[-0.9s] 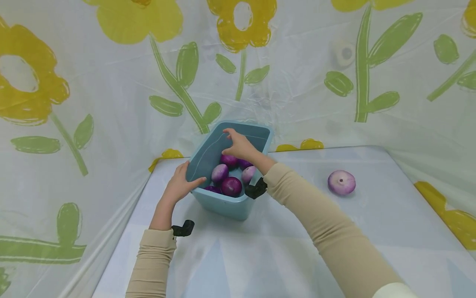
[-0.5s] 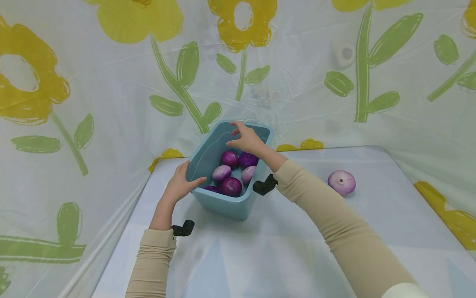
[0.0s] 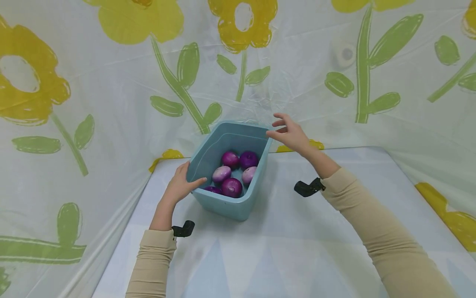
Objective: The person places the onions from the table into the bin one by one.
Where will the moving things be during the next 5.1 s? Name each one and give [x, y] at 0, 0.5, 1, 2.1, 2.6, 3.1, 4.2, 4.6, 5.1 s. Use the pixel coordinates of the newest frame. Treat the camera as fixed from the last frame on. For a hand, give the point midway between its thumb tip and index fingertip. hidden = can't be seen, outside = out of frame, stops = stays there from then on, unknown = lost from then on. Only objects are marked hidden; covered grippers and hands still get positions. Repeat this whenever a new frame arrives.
pale purple onion: [342, 184] [342, 184] [342, 184] [340, 184] [337, 178] [333, 167] [304, 139] [287, 133] [265, 131]
right hand: [269, 124] [314, 140] [338, 167] [339, 182] [337, 175] [332, 164] [302, 136] [285, 130] [262, 128]

